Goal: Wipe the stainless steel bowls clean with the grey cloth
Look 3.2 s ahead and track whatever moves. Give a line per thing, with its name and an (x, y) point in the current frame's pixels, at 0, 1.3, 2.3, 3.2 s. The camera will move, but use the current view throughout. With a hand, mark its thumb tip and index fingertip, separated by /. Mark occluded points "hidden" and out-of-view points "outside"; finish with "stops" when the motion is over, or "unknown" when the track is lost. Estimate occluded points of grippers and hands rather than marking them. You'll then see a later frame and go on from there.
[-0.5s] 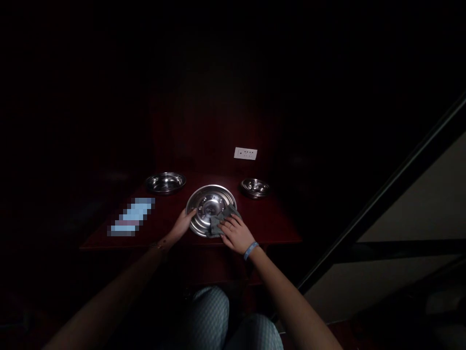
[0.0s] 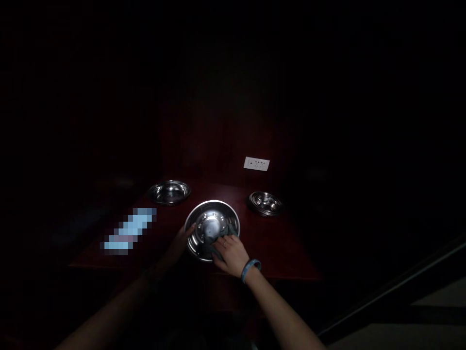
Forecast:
grey cloth: (221, 245) (229, 229) stops
right hand: (212, 252)/(212, 247) (225, 236)/(244, 222) stops

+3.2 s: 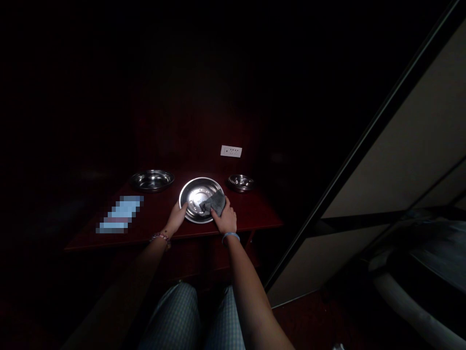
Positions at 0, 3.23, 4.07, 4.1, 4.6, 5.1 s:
large stainless steel bowl: (202, 200) (202, 201) (208, 209) (208, 209) (206, 206) (204, 203)
grey cloth: (215, 203) (212, 206) (211, 187) (213, 187) (224, 203) (205, 220)
left hand: (187, 201)/(189, 196) (188, 201)/(190, 198) (195, 201)/(198, 202) (195, 201)/(198, 202) (192, 199)/(195, 203) (189, 199)/(193, 202)
right hand: (212, 208)/(225, 197) (205, 220)/(199, 210) (213, 199)/(200, 204) (214, 199)/(203, 204) (221, 217)/(211, 212) (194, 232)/(188, 216)

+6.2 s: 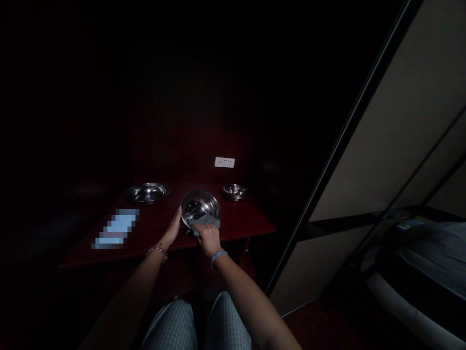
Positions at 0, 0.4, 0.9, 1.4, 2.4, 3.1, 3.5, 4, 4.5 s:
large stainless steel bowl: (200, 211) (200, 207) (194, 219) (193, 221) (191, 218) (191, 220) stops
grey cloth: (205, 224) (216, 219) (214, 229) (222, 222) (187, 220) (196, 206) (209, 220) (188, 215) (202, 207)
left hand: (180, 206)/(188, 206) (170, 204)/(183, 204) (176, 206)/(180, 212) (172, 204)/(175, 215) (173, 207)/(176, 214) (172, 208)/(177, 216) (172, 208)/(177, 217) stops
right hand: (198, 235)/(191, 224) (217, 203)/(213, 203) (214, 213)/(211, 215) (229, 211)/(224, 213) (179, 233)/(171, 219) (184, 202)/(184, 199) (205, 218)/(207, 207) (173, 220)/(171, 209) (199, 202)/(197, 199)

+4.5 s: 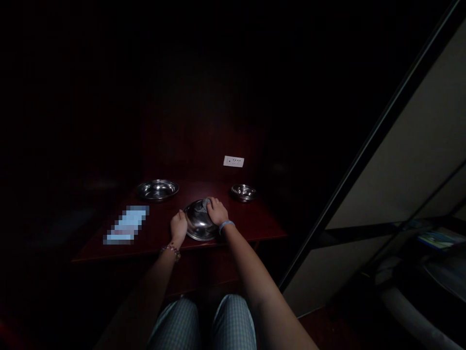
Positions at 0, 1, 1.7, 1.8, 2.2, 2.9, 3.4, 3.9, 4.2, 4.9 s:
grey cloth: (210, 207) (206, 222) (198, 211) (201, 207) (211, 207) (212, 227) (201, 220) (199, 214) (203, 206) (224, 223)
right hand: (208, 202)/(206, 198) (194, 232)/(191, 215) (187, 217)/(182, 209) (189, 209)/(185, 204) (209, 203)/(206, 197) (202, 237)/(201, 218) (191, 232)/(182, 217) (187, 221)/(182, 208) (190, 206)/(189, 202) (218, 222)/(221, 209)

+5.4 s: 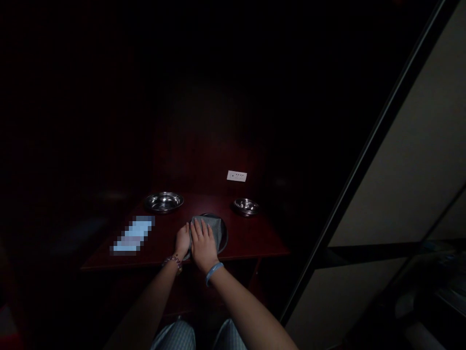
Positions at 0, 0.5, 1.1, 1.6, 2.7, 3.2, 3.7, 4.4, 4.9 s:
grey cloth: (205, 231) (206, 218) (215, 238) (203, 219) (207, 233) (204, 222) (213, 220) (217, 237) (205, 219)
right hand: (189, 240)/(189, 222) (195, 218)/(193, 216) (204, 245)/(205, 228) (187, 227)/(188, 220) (192, 242)/(193, 225) (190, 229)/(187, 220) (206, 216)/(206, 212) (204, 251)/(203, 231) (191, 223)/(190, 219)

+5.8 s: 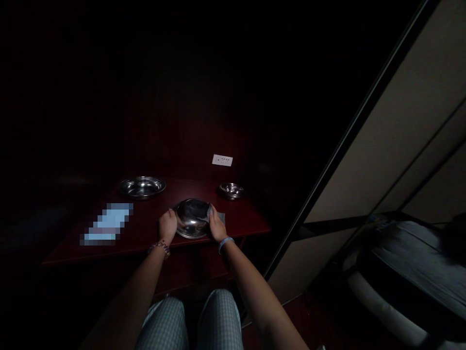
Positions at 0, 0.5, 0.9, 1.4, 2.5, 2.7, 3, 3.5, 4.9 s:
right hand: (211, 210)/(211, 204) (213, 209)/(210, 206) (214, 207)/(210, 207) (217, 206)/(211, 208) (217, 207)/(211, 210) (217, 207)/(211, 210) stops

